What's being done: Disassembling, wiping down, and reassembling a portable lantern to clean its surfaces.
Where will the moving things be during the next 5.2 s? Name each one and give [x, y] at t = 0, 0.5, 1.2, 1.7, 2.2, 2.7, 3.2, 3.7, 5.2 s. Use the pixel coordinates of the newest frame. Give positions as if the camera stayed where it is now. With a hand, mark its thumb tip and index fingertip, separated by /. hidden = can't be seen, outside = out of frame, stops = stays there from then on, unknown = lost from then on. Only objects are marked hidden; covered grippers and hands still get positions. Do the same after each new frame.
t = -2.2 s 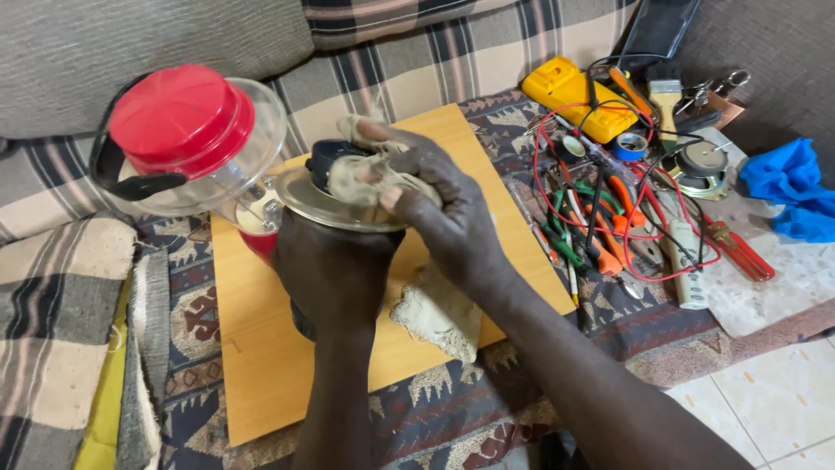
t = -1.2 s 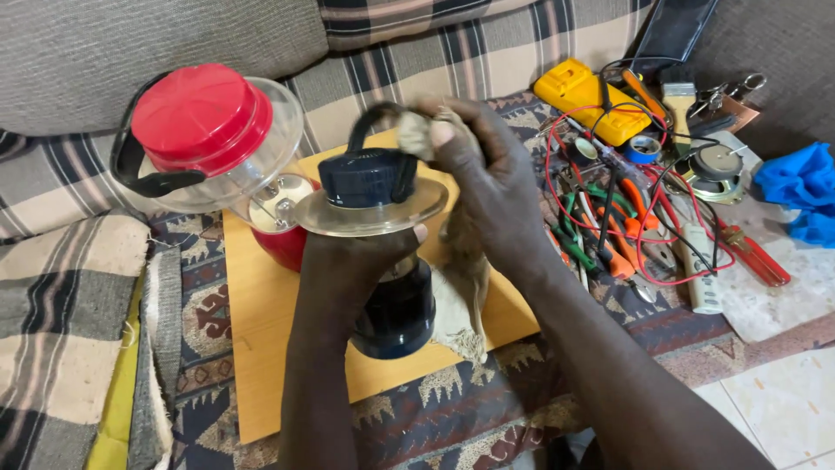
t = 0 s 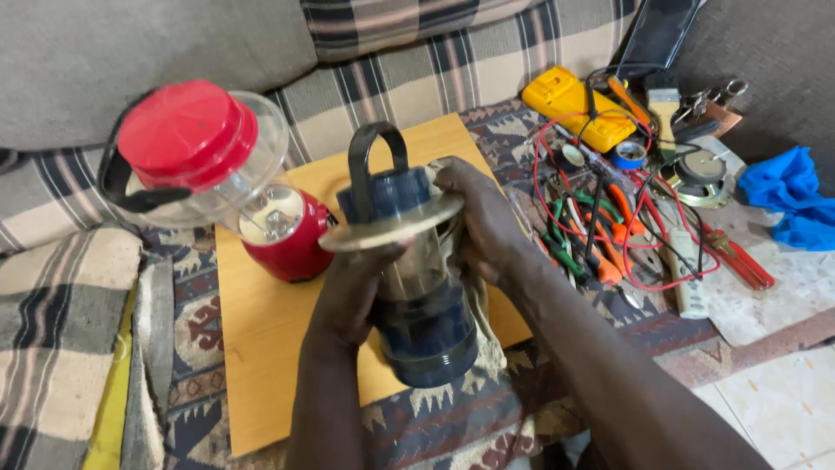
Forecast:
dark blue lantern: [407, 258] [387, 227] [361, 199] [384, 216] [380, 216] [398, 187] [371, 199] [379, 189] [367, 186]
frayed beige cloth: [472, 281] [459, 265] [455, 232] [477, 237] [482, 252] [453, 321] [427, 254] [441, 294] [427, 246]
left hand: [417, 235]/[408, 215] [432, 224]/[392, 185] [375, 197]/[385, 230] [395, 197]/[391, 210] [407, 203]/[382, 181] [396, 203]/[357, 159] [403, 195]/[350, 162] [400, 199]/[335, 160] [378, 175]/[355, 160]
right hand: [436, 182]/[441, 182] [443, 167]/[435, 175] [405, 250]/[413, 202] [430, 208]/[417, 205] [427, 216]/[413, 201] [442, 163]/[428, 184] [429, 208]/[422, 175] [447, 183]/[429, 208] [389, 219]/[406, 166]

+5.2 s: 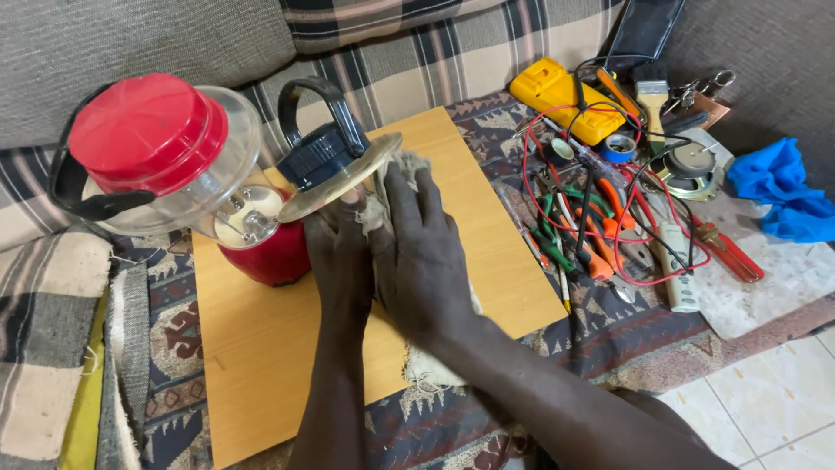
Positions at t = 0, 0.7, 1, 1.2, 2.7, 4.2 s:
dark blue lantern: [346, 185] [387, 204] [367, 185] [368, 204] [359, 189] [357, 214]
frayed beige cloth: [411, 248] [430, 309] [405, 305] [416, 302] [409, 313] [454, 329]
left hand: [356, 174]/[334, 158] [387, 189]/[373, 195] [377, 167]/[371, 204] [360, 170]/[370, 188] [388, 196]/[374, 177] [397, 206]/[325, 164]
right hand: [370, 220]/[387, 164] [435, 181]/[422, 180] [373, 209]/[399, 177] [397, 183]/[400, 181] [397, 211]/[416, 164] [406, 196]/[377, 219]

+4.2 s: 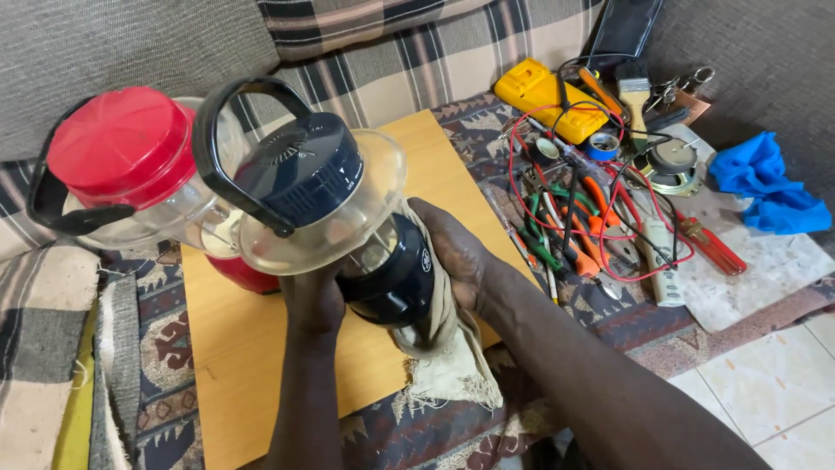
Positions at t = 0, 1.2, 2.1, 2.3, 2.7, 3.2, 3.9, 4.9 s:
dark blue lantern: [339, 222] [328, 221] [321, 209] [333, 220] [328, 181] [328, 188] [324, 173] [340, 181]
frayed beige cloth: [441, 333] [433, 330] [404, 326] [434, 340] [423, 317] [419, 333] [420, 321] [426, 320]
left hand: [379, 212]/[306, 173] [388, 227]/[319, 177] [400, 220]/[332, 170] [394, 230]/[326, 179] [399, 190]/[391, 177] [401, 214]/[348, 172] [416, 165]/[330, 132] [379, 181]/[339, 160]
right hand: [389, 202]/[361, 225] [383, 196]/[360, 207] [401, 220]/[379, 206] [395, 194]/[375, 222] [401, 177]/[394, 164] [416, 203]/[394, 196] [422, 180]/[419, 157] [414, 187]/[409, 184]

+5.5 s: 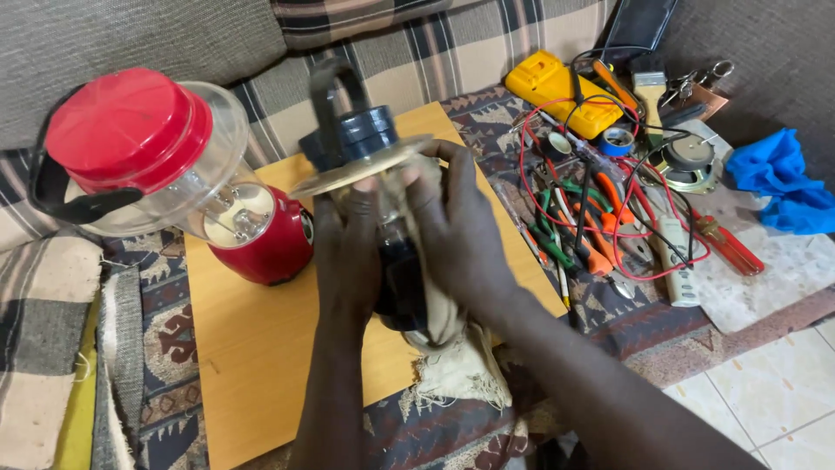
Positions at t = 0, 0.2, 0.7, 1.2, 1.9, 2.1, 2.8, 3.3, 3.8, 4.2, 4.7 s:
dark blue lantern: [384, 209] [386, 208] [392, 214] [369, 180] [385, 203] [364, 176] [391, 205] [345, 177] [372, 183] [356, 184] [342, 191]
frayed beige cloth: [441, 313] [444, 317] [452, 299] [412, 200] [433, 300] [398, 218] [430, 299] [386, 272] [407, 280] [447, 273] [426, 296]
left hand: [362, 176]/[352, 155] [379, 170]/[339, 154] [383, 152]/[361, 145] [348, 169]/[367, 184] [342, 171]/[353, 169] [379, 211]/[339, 192] [373, 172]/[359, 159] [352, 184]/[337, 171] [367, 160]/[339, 139] [350, 169]/[314, 141] [348, 183]/[305, 158]
right hand: [415, 172]/[421, 158] [401, 177]/[422, 160] [420, 171]/[409, 187] [375, 221]/[375, 182] [450, 171]/[443, 166] [383, 211]/[413, 174] [440, 161]/[416, 159] [368, 213]/[388, 174] [418, 175]/[424, 166] [468, 168]/[439, 186] [395, 203]/[419, 212]

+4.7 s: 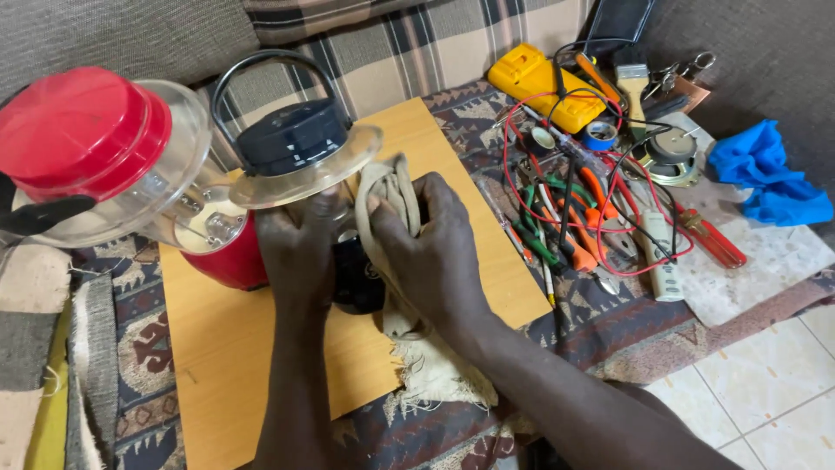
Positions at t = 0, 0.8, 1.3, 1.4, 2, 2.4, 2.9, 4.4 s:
dark blue lantern: [320, 193] [323, 195] [357, 219] [356, 212] [352, 206] [362, 205] [337, 189] hidden
frayed beige cloth: [407, 300] [404, 273] [420, 315] [413, 309] [417, 307] [423, 306] [412, 286] [435, 315]
left hand: [325, 185]/[281, 160] [374, 188]/[315, 183] [361, 188]/[363, 220] [358, 186]/[358, 206] [384, 204]/[355, 176] [403, 236]/[374, 197] [404, 219]/[361, 195] unknown
right hand: [371, 205]/[398, 213] [386, 209]/[411, 207] [418, 169]/[448, 170] [408, 172]/[432, 167] [401, 165]/[411, 184] [433, 168]/[422, 177] [416, 178]/[408, 182] [418, 99]/[373, 128]

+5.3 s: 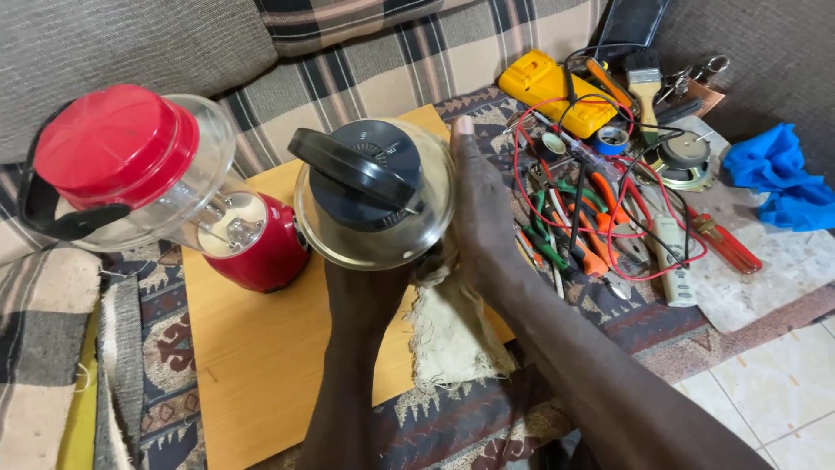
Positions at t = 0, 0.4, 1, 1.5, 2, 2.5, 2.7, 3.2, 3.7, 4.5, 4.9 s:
frayed beige cloth: [450, 313] [445, 317] [452, 311] [455, 303] [449, 315] [449, 309] [450, 310] [453, 312] [441, 310] [402, 190] [436, 245]
right hand: [464, 127]/[402, 164] [425, 157]/[428, 191] [443, 133]/[425, 163] [445, 140]/[424, 151] [449, 121]/[442, 132] [410, 134]/[406, 175] [464, 115]/[411, 144] [441, 127]/[458, 174] [444, 154]/[440, 185] [387, 199]/[413, 184] [443, 123]/[434, 116]

